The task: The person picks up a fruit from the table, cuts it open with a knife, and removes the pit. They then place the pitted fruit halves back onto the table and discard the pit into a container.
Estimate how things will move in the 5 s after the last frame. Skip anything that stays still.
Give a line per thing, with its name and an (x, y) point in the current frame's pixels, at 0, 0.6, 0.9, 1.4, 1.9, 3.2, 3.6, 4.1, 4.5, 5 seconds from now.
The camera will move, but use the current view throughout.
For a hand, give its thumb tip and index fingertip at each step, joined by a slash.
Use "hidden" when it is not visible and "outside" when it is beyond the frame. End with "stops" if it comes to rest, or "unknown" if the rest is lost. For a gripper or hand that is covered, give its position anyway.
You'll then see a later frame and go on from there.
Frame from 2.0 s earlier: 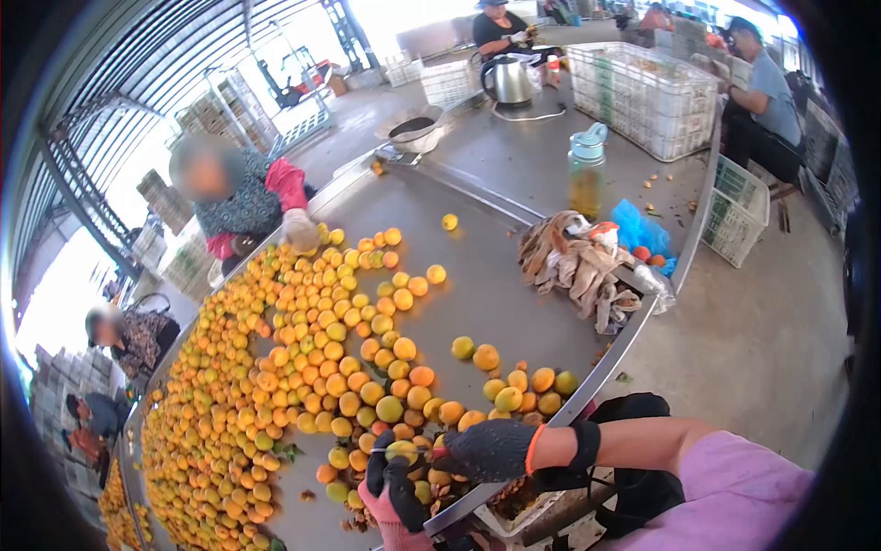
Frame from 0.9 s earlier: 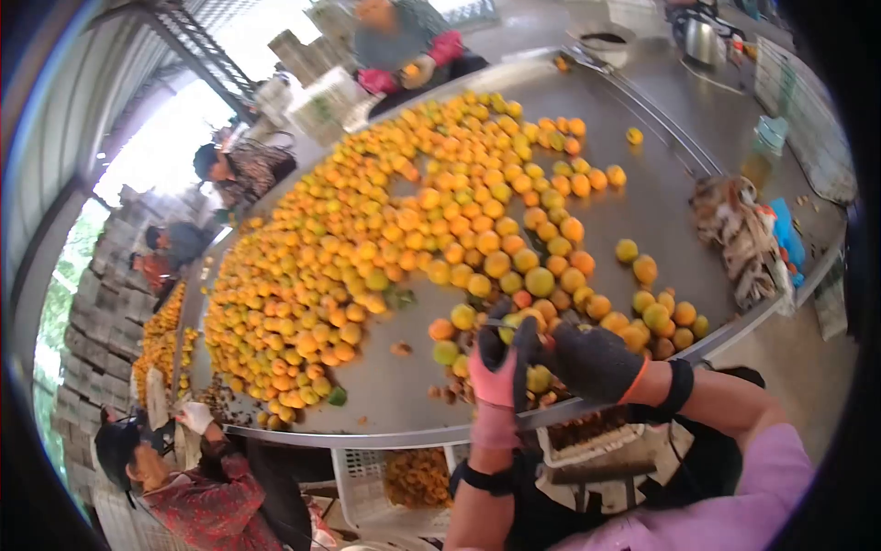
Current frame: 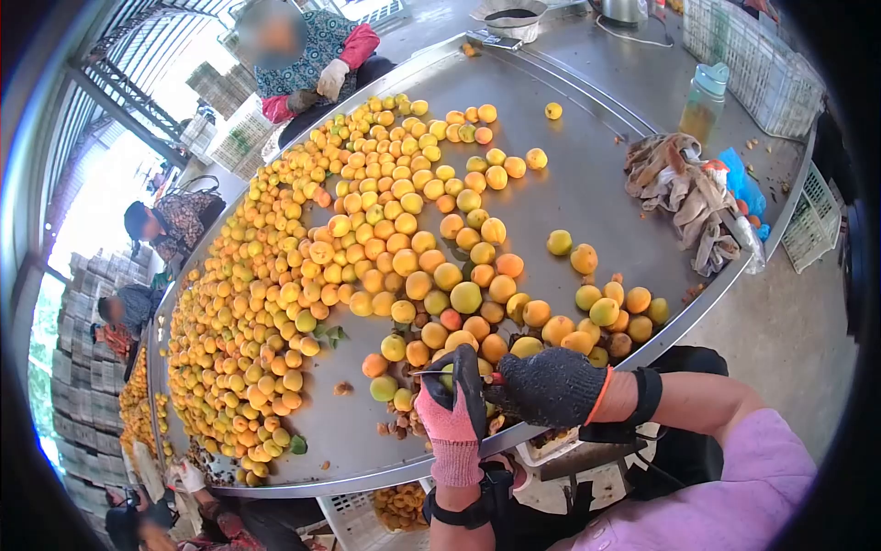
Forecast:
red-handled curved knife: (485, 377) (488, 388) (498, 355) (504, 312) (512, 283) (621, 343) (620, 332) (595, 358) (594, 303) (579, 314)
yellow-green apricot: (452, 375) (445, 381) (477, 385) (490, 349) (490, 373) (498, 354) (514, 357) (502, 354) (494, 360) (484, 371)
left hand: (461, 366)/(456, 354) (436, 384)/(425, 355) (506, 381)/(470, 349) (515, 371)/(502, 343) (516, 373)/(485, 340) (509, 346)/(496, 313) (506, 343)/(505, 314) (493, 335)/(485, 311) (507, 345)/(490, 318) (443, 341)/(484, 330)
right hand: (511, 397)/(512, 378) (504, 412)/(506, 409) (509, 405)/(502, 351) (493, 355)/(490, 335) (498, 325)/(494, 316) (565, 349)/(563, 334) (567, 338)/(573, 329) (547, 359)/(544, 340) (546, 317)/(542, 323) (523, 335)/(522, 336)

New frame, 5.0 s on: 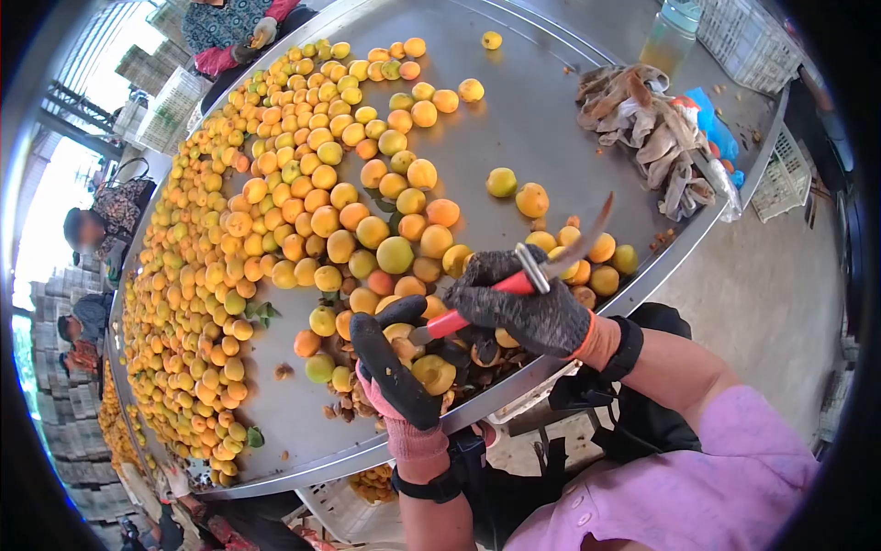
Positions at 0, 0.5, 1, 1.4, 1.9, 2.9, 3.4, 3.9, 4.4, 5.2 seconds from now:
red-handled curved knife: (531, 277) (516, 262) (471, 296) (534, 339) (545, 370) (523, 228) (431, 345) (456, 326) (486, 268) (469, 269)
yellow-green apricot: (416, 355) (435, 367) (444, 374) (418, 361) (424, 354) (440, 356) (443, 352) (445, 349) stops
left hand: (358, 325)/(413, 301) (401, 326)/(430, 315) (407, 328)/(415, 326) (366, 330)/(409, 303) (369, 321)/(409, 304) (415, 322)/(417, 292) (396, 314)/(415, 297) (447, 305)/(415, 279) (420, 315)/(403, 284) (443, 320)/(408, 288)
right hand: (459, 309)/(458, 309) (454, 310)/(459, 307) (422, 339)/(433, 324) (453, 366)/(457, 348) (477, 377)/(469, 350) (471, 265)/(466, 263) (424, 348)/(435, 326) (424, 316)/(445, 299) (431, 290)/(456, 285) (435, 317)/(430, 296)

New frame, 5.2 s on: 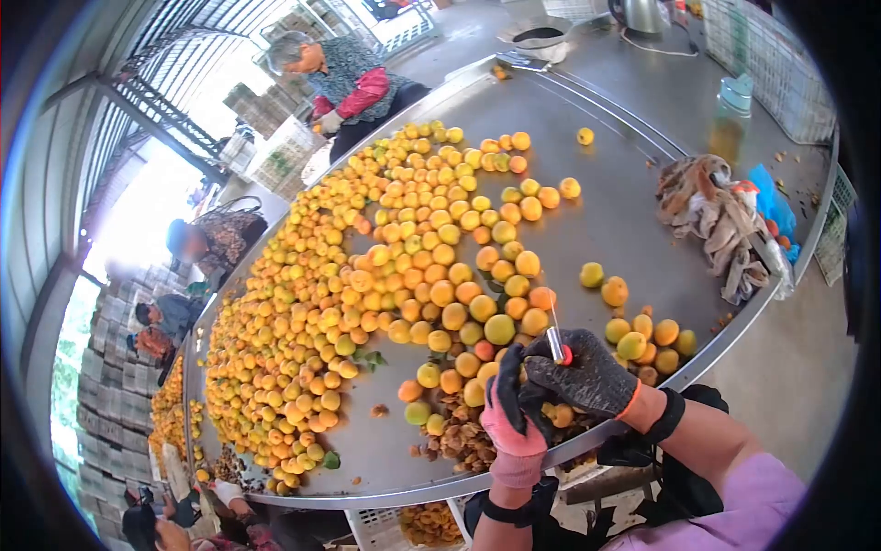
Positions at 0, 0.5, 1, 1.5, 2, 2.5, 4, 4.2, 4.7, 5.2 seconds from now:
red-handled curved knife: (557, 346) (547, 345) (542, 366) (559, 347) (546, 361) (605, 305) outside outside outside outside
yellow-green apricot: (532, 402) (532, 400) (518, 403) (506, 411) (521, 429) (388, 550) hidden hidden hidden hidden
orange apricot: (410, 391) (410, 391) (410, 391) (410, 391) (410, 391) (410, 391) outside outside outside outside
left hand: (534, 381)/(512, 355) (505, 382)/(506, 359) (505, 384)/(499, 360) (486, 373)/(501, 359) (512, 396)/(518, 377) (369, 524)/(360, 519) outside outside outside outside
right hand: (529, 377)/(527, 363) (523, 367)/(522, 359) (528, 388)/(526, 360) (542, 372)/(551, 359) (536, 379)/(552, 370) (593, 339)/(589, 325) outside outside outside outside

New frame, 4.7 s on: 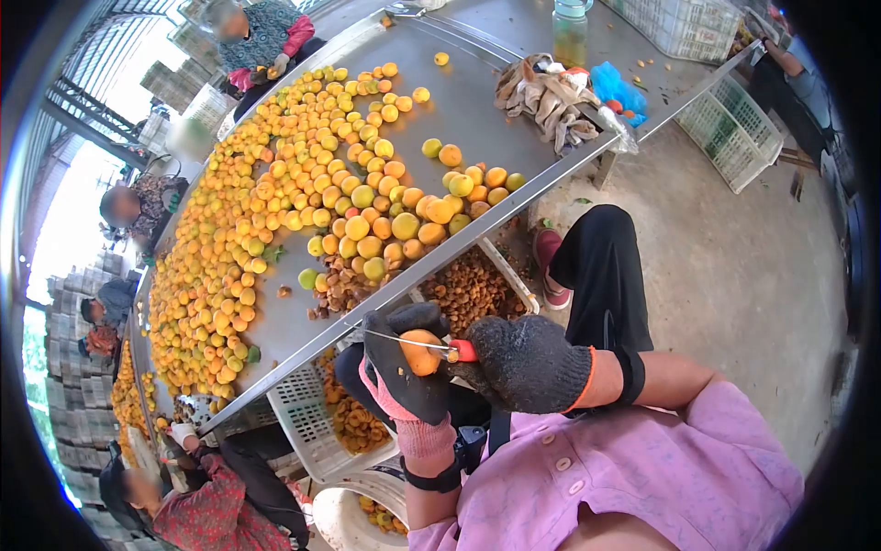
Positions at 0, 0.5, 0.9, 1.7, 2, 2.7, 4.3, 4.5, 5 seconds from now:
red-handled curved knife: (450, 350) (412, 351) (416, 339) (437, 301) (430, 288) (377, 279) (360, 184) (372, 173) (385, 143)
orange apricot: (420, 351) (357, 336) (362, 324) (394, 281) (397, 277) (338, 269) hidden hidden (368, 185)
left hand: (391, 328)/(414, 308) (305, 333)/(335, 300) (289, 328)/(361, 293) (374, 284)/(383, 261) (404, 289)/(385, 256) (344, 250)/(346, 243) (364, 215)/(350, 199) (375, 199)/(354, 184) (376, 186)/(362, 167)
right hand: (458, 376)/(469, 349) (442, 409)/(415, 376) (425, 370)/(432, 351) (447, 339)/(443, 307) (453, 330)/(447, 293) (414, 304)/(412, 280) (357, 201)/(360, 185) (366, 190)/(369, 181) (372, 161)/(379, 182)

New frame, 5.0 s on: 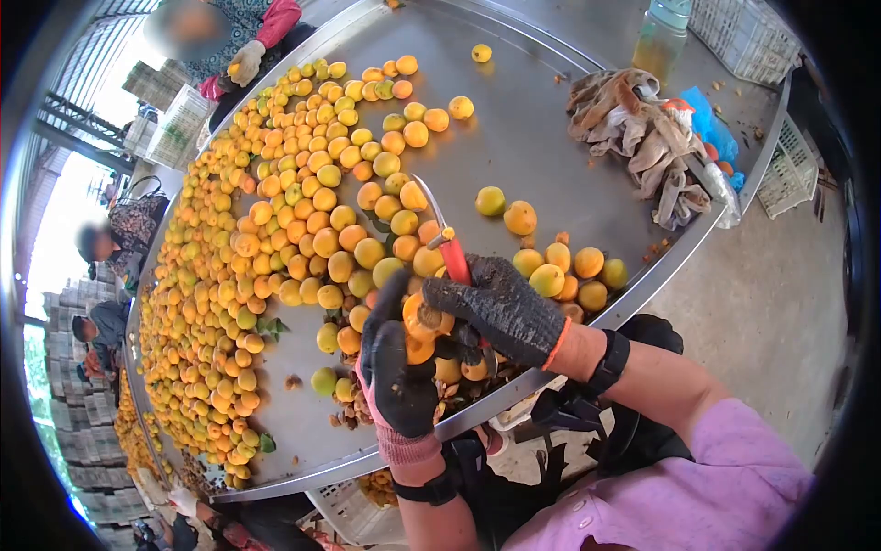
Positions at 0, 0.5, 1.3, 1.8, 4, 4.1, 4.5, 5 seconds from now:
red-handled curved knife: (447, 238) (538, 240) (556, 339) (580, 296) (448, 318) (436, 336) (440, 352) (454, 360)
orange apricot: (423, 324) (399, 370) (426, 378) (415, 373) (386, 351) (385, 353) (384, 350) (385, 359)
left hand: (441, 332)/(410, 293) (421, 384)/(387, 321) (454, 392)/(425, 331) (437, 393)/(417, 327) (398, 351)/(380, 314) (378, 360)/(373, 320) (400, 362)/(373, 321) (399, 372)/(375, 331)
right hand: (429, 284)/(440, 310) (490, 297)/(479, 272) (485, 367)/(478, 346) (505, 342)/(493, 319) (478, 354)/(469, 322) (473, 363)/(460, 329) (461, 374)/(468, 352) (480, 382)/(474, 359)

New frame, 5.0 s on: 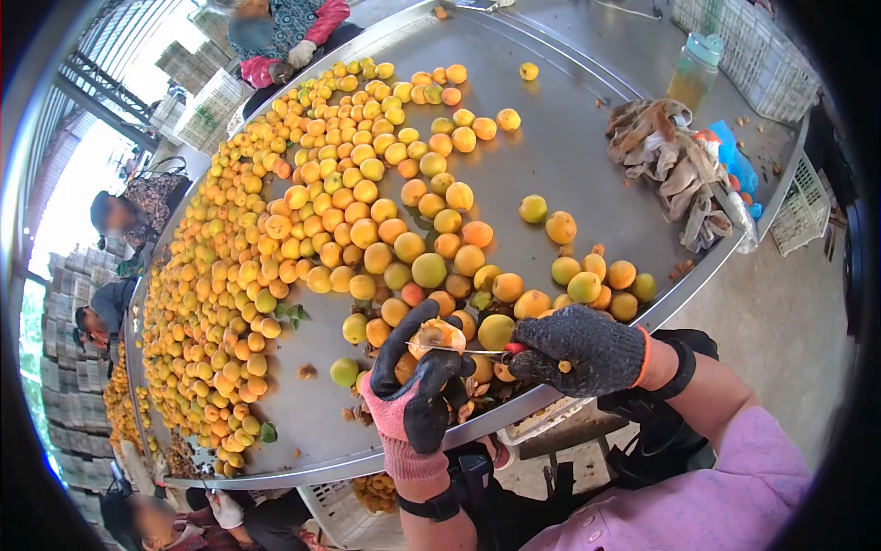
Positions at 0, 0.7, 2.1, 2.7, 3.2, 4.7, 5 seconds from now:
red-handled curved knife: (502, 350) (495, 356) (463, 351) (453, 336) (501, 254) (525, 469) outside
orange apricot: (435, 343) (420, 350) (435, 343) (417, 330) (393, 343) hidden hidden
yellow apricot: hidden hidden hidden hidden hidden (441, 494) outside
left hand: (450, 357)/(427, 314) (434, 354)/(441, 344) (431, 348)/(419, 314) (422, 335)/(408, 308) (390, 349)/(377, 318) (445, 485)/(429, 443) (509, 540)/(486, 521)
right hand: (527, 373)/(522, 350) (529, 382)/(509, 356) (485, 377)/(493, 352) (467, 376)/(456, 348) (501, 303)/(499, 282) (545, 506)/(539, 469) outside/(552, 544)

